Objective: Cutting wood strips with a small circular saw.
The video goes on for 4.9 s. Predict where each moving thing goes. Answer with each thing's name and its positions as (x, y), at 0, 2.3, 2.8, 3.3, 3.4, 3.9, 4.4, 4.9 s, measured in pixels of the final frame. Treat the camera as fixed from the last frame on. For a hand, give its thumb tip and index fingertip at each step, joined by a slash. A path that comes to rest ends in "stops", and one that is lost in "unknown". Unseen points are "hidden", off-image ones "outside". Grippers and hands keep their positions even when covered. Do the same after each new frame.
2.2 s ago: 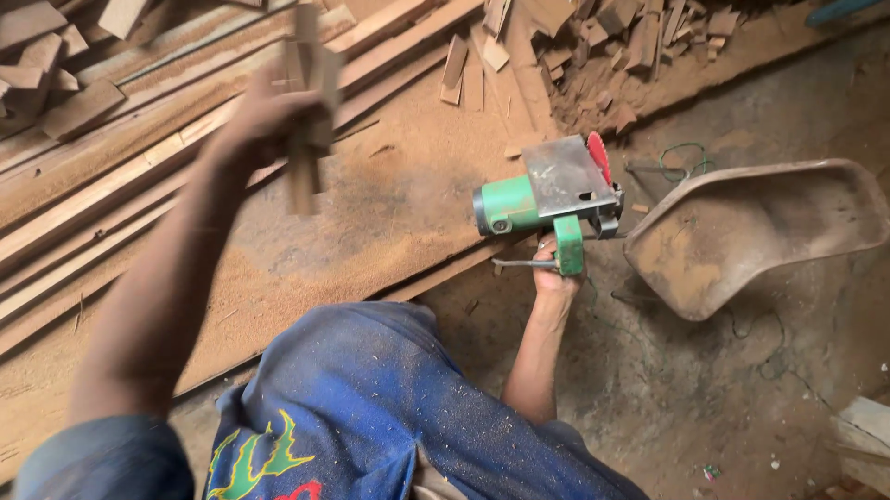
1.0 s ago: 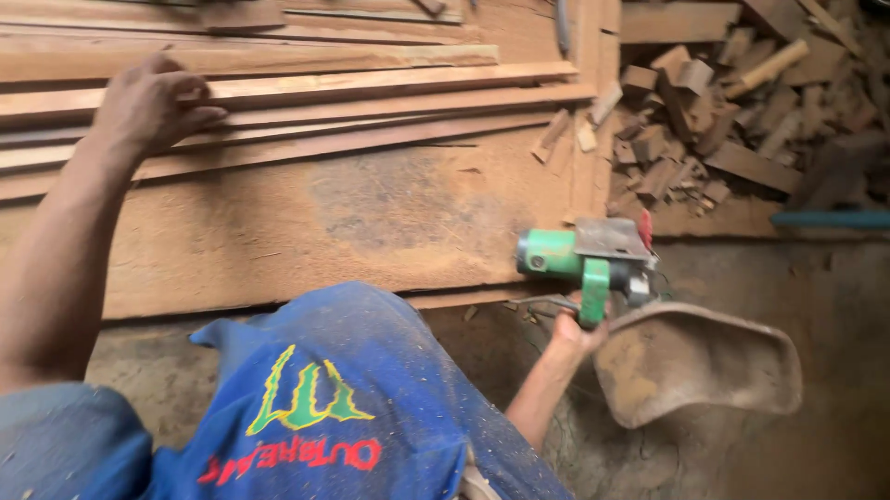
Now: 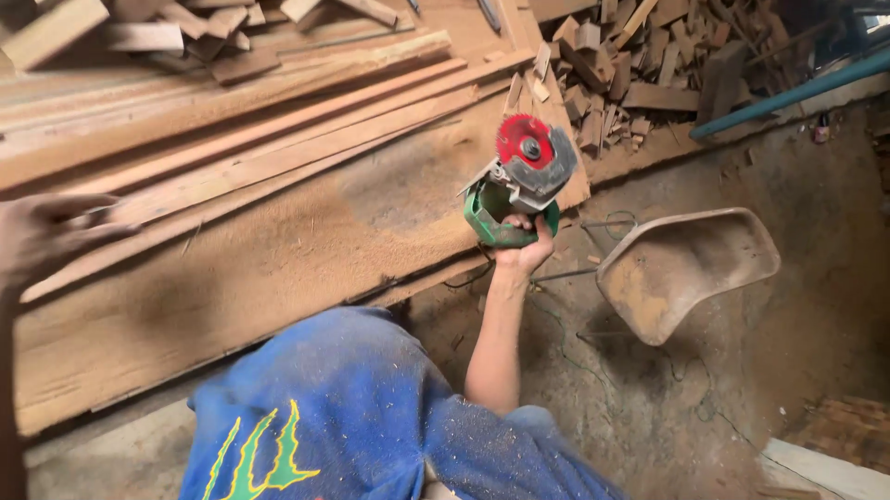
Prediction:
green circular saw with red blade: (520, 183) (516, 208) (519, 231) stops
long flat wood strip: (250, 167) (125, 134) (225, 326) (266, 297) (279, 286) (371, 285) (398, 268) (400, 257)
left hand: (126, 231)/(110, 211) outside (174, 375)/(184, 390) (283, 294)/(283, 267) (283, 287)/(289, 267) (352, 314)/(358, 280) (387, 299)/(386, 270) (390, 285)/(389, 257)
right hand: (544, 216)/(539, 209) (531, 245)/(526, 240) (531, 263)/(529, 259) (533, 267)/(530, 254) (534, 268)/(530, 255) (528, 266)/(525, 261) stops

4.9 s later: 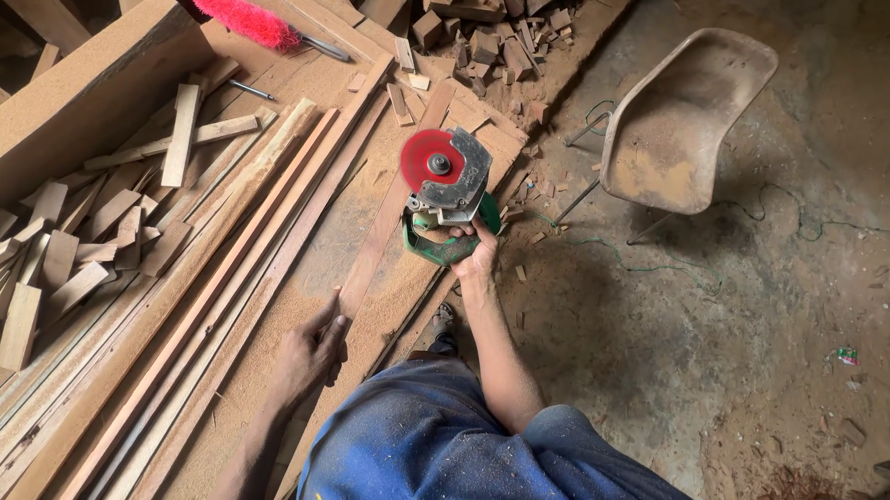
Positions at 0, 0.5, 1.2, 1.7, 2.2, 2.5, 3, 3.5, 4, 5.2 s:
green circular saw with red blade: (448, 192) (451, 194) (448, 194) (447, 194) (444, 194) (446, 190) (452, 182) (415, 199) (379, 216) (397, 163)
long flat wood strip: (356, 285) (359, 286) (355, 293) (351, 300) (343, 318) (321, 349) (264, 372) (241, 337) (237, 338) hidden
left hand: (342, 320)/(337, 295) (345, 326)/(339, 299) (343, 346)/(332, 317) (333, 365)/(320, 334) (324, 386)/(310, 359) (291, 415)/(290, 384) (236, 418)/(253, 412) (210, 383)/(220, 366) (207, 369)/(215, 351) (129, 401)/(149, 380)
right hand: (477, 213)/(473, 212) (478, 216)/(477, 216) (478, 216)/(477, 215) (480, 215)/(479, 216) (478, 213)/(477, 215) (476, 211)/(475, 211) (486, 200)/(484, 199) (446, 193)/(442, 168) (400, 210)/(390, 172) (441, 157)/(435, 148)

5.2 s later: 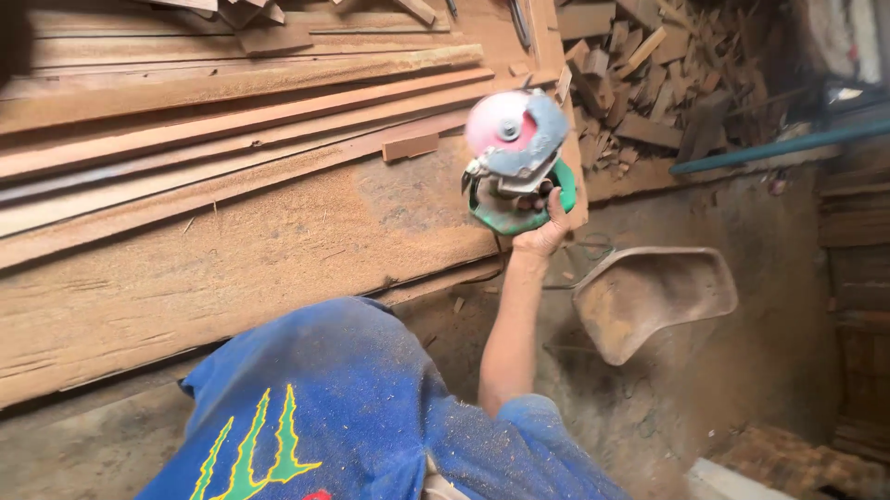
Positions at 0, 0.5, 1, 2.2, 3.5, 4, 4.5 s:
green circular saw with red blade: (517, 161) (523, 182) (516, 193) (514, 210) stops
long flat wood strip: hidden hidden hidden (429, 215) (399, 226) (376, 229) (276, 209)
right hand: (558, 189)/(554, 179) (541, 212)/(533, 212) (524, 234)/(521, 227) (527, 246)/(515, 242) (523, 246)/(512, 247) (524, 243)/(512, 246) (530, 244)/(520, 238)

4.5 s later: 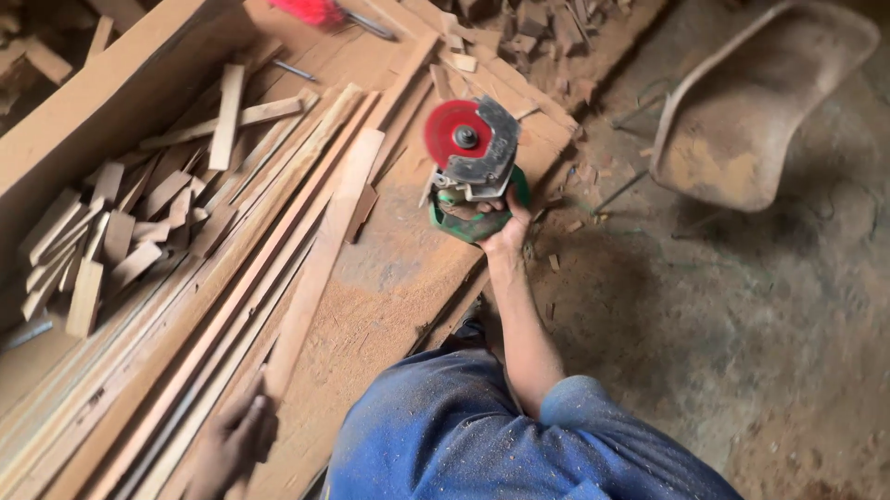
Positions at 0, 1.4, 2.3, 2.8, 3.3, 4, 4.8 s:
green circular saw with red blade: (473, 167) (397, 202) (471, 157) (462, 173) (467, 179) stops
long flat wood strip: (298, 322) (256, 308) (190, 246) (352, 268) (379, 248) (375, 258) (368, 277)
left hand: (262, 402)/(268, 374) (239, 327)/(255, 310) (204, 335)/(212, 311) (342, 282)/(351, 275) (377, 253)/(377, 225) (371, 271)/(370, 240) (361, 301)/(357, 268)
right hand: (514, 185)/(503, 187) (421, 190)/(424, 170) (518, 169)/(503, 167) (504, 195)/(493, 197) (501, 200)/(495, 203) stops

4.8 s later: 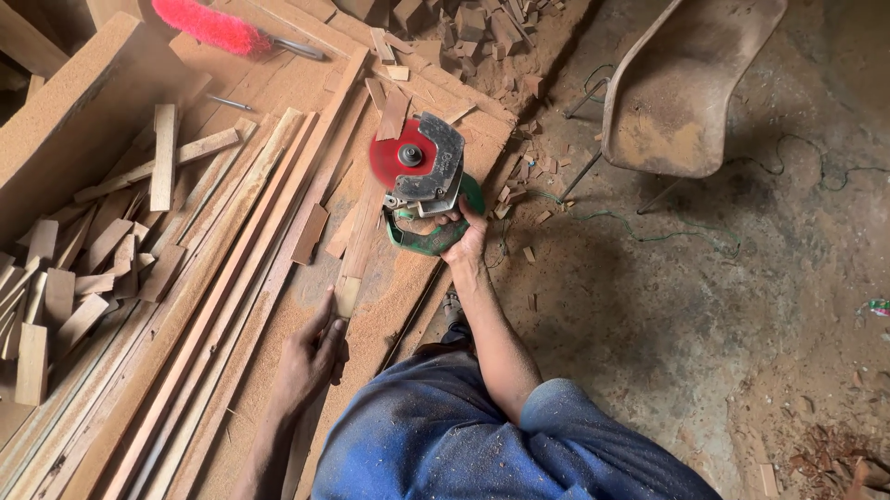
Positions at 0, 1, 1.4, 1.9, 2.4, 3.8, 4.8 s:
green circular saw with red blade: (424, 181) (426, 177) (417, 175) (365, 225) (341, 229) (452, 163) (450, 177)
long flat wood strip: (345, 299) (332, 324) (267, 347) (215, 346) (217, 358) (328, 299) (373, 237)
left hand: (342, 324)/(333, 291) (328, 355)/(322, 323) (251, 380)/(259, 353) (210, 362)/(219, 343) (213, 353)/(222, 328) (317, 325)/(320, 300) (370, 244)/(377, 228)
right hand: (464, 197)/(462, 201) (464, 194)/(461, 197) (460, 185)/(452, 186) (395, 211)/(390, 184) (362, 221)/(353, 189) (491, 182)/(483, 180) (482, 198)/(481, 193)

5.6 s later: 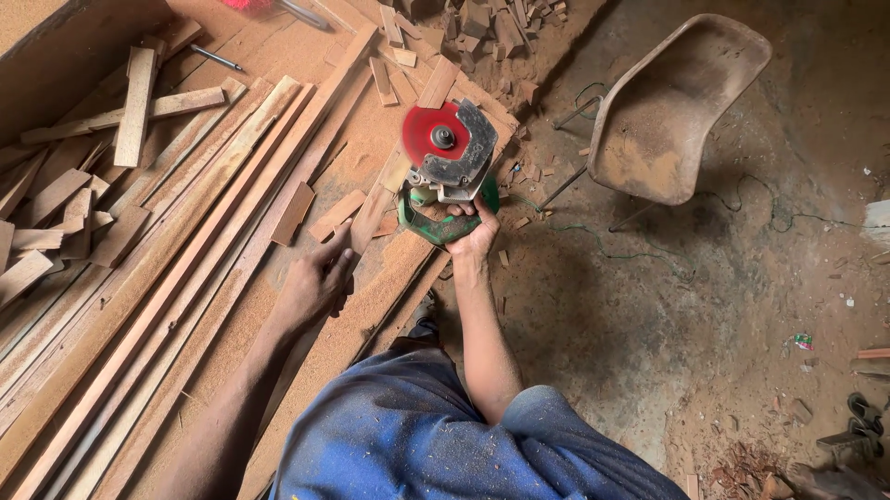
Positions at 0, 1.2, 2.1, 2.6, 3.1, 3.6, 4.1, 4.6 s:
green circular saw with red blade: (448, 167) (439, 164) (341, 222) (333, 208) (444, 134) (443, 163) (430, 160) (435, 148)
long flat wood strip: (357, 239) (286, 301) (179, 334) (149, 387) (52, 398) (228, 251) (268, 240) (201, 276)
left hand: (351, 252)/(353, 223) (267, 345)/(271, 315) (188, 313)/(199, 292) (219, 340)/(236, 325) (74, 426)/(73, 400) (231, 309)/(227, 275) (256, 296)/(255, 264) (171, 270)/(205, 254)
right hand: (478, 192)/(476, 192) (475, 188)/(471, 186) (368, 222)/(357, 181) (360, 199)/(358, 165) (484, 152)/(477, 145) (481, 187)/(475, 182) (468, 184)/(463, 183) (475, 170)/(466, 169)

